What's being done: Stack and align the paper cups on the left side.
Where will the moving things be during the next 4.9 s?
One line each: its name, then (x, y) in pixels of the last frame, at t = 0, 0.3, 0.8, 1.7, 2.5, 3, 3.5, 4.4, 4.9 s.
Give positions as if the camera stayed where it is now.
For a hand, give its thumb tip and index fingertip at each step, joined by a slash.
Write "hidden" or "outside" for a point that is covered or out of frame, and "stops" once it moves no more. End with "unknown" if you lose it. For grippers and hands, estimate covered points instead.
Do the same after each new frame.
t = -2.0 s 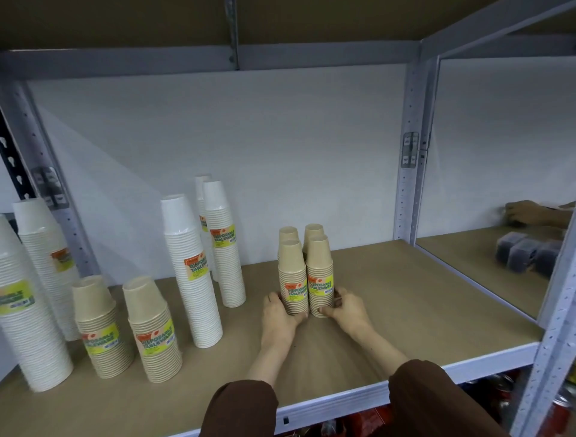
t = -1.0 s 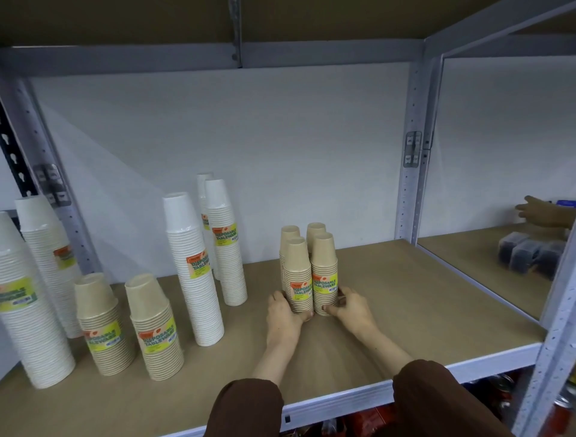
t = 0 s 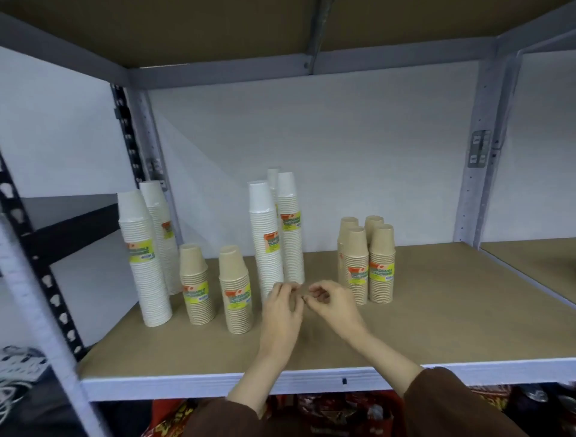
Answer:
short brown paper cup stack: (196, 285) (196, 285) (198, 283) (281, 287) (364, 281) (364, 280) (365, 278) (362, 273) (362, 273)
short brown paper cup stack: (236, 290) (236, 290) (239, 289) (312, 283) (398, 280) (394, 278) stops
left hand: (297, 292)/(298, 284) (226, 297)/(226, 289) (207, 298)/(181, 286) (294, 305)/(271, 286) (381, 299)/(347, 281) (372, 318)/(348, 296) (373, 318)/(348, 297) (307, 281)/(299, 267) (286, 259)/(252, 243)
right hand: (305, 297)/(308, 288) (247, 295)/(261, 276) (229, 311)/(246, 284) (300, 305)/(318, 282) (386, 299)/(404, 282) (384, 314)/(400, 297) (381, 312)/(397, 295) (325, 284)/(331, 271) (290, 233)/(310, 213)

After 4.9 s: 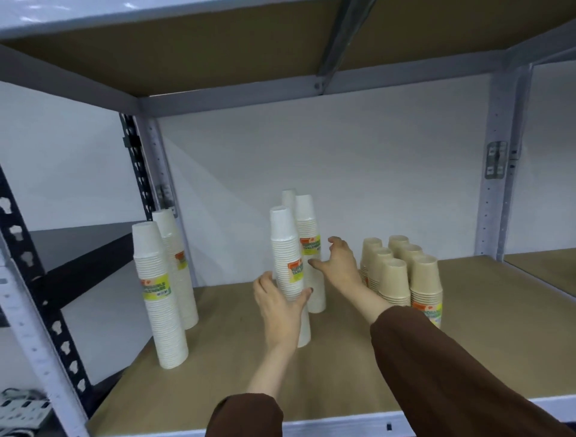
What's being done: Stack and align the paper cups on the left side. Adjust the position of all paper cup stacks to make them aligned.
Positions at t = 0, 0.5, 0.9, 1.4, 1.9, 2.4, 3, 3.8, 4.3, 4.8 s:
tall white paper cup stack: (290, 275) (286, 270) (298, 261) (300, 261) (298, 263) (301, 261) (301, 261) (290, 258) stops
tall white paper cup stack: (311, 253) (312, 253) (329, 257) (330, 259) (331, 260) (329, 259) stops
left hand: (310, 289)/(272, 273) (301, 279)/(276, 264) (311, 271)/(291, 255) (312, 275)/(296, 259) (311, 303)/(294, 289) (311, 302)/(300, 286) (309, 309)/(295, 289) (253, 326)/(251, 312) (163, 299)/(133, 285) (171, 291)/(146, 273)
right hand: (310, 259)/(329, 237) (302, 260)/(316, 247) (319, 261)/(336, 249) (318, 266)/(337, 252) (323, 295)/(340, 281) (321, 294)/(337, 279) (323, 300)/(341, 284) (273, 315)/(281, 300) (184, 277)/(202, 254) (167, 262)/(183, 245)

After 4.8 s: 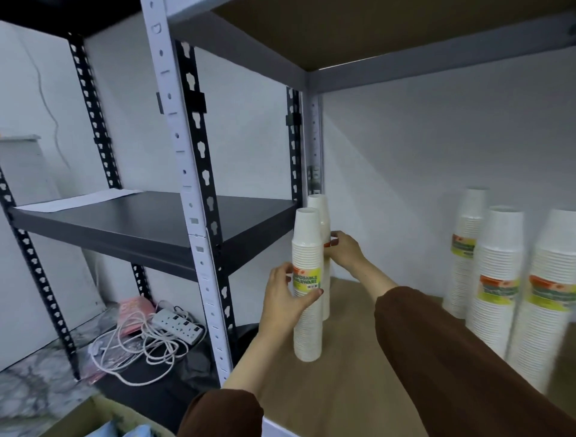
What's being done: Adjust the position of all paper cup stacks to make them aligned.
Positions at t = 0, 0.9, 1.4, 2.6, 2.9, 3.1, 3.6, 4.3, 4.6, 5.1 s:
tall white paper cup stack: (308, 285) (384, 295) (530, 334) (527, 335) (525, 336) (530, 340) (523, 342) stops
tall white paper cup stack: (322, 256) (426, 283) outside (566, 337) (562, 334) (566, 336) outside stops
left hand: (320, 286)/(296, 259) (404, 294)/(368, 271) (549, 330)/(491, 296) (514, 400)/(474, 357) (511, 399)/(472, 359) (512, 400)/(474, 357) (459, 411)/(449, 383) (381, 359)/(378, 344) (373, 352)/(371, 339) (382, 346)/(376, 326)
right hand: (313, 250)/(328, 234) (408, 272)/(437, 257) (550, 308)/outside (542, 398)/outside (539, 395)/outside (540, 397)/outside outside/(556, 436) (409, 286)/(434, 264) (420, 212)/(452, 193) (459, 200)/(493, 177)

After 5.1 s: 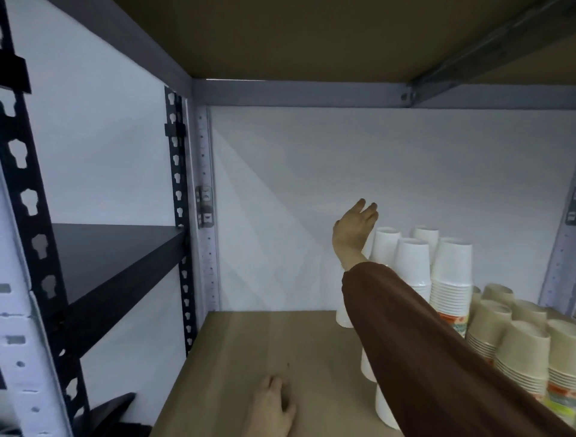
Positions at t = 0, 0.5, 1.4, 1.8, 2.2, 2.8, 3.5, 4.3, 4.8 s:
tall white paper cup stack: (350, 268) (338, 267) (374, 317) (459, 359) (478, 367) (471, 365) (463, 364) (462, 365) (458, 363)
left hand: (297, 381)/(287, 359) (296, 387)/(284, 371) (302, 430)/(295, 424) (337, 429)/(326, 414) (360, 425)/(349, 415) (358, 423)/(348, 413) (358, 422)/(349, 413) (360, 426)/(350, 415) (374, 428)/(356, 416)
right hand: (345, 221)/(367, 201) (335, 228)/(345, 210) (368, 241)/(388, 207) (459, 262)/(460, 221) (471, 285)/(471, 244) (460, 293)/(463, 240) (450, 293)/(453, 238) (448, 287)/(453, 239) (483, 382)/(484, 344)

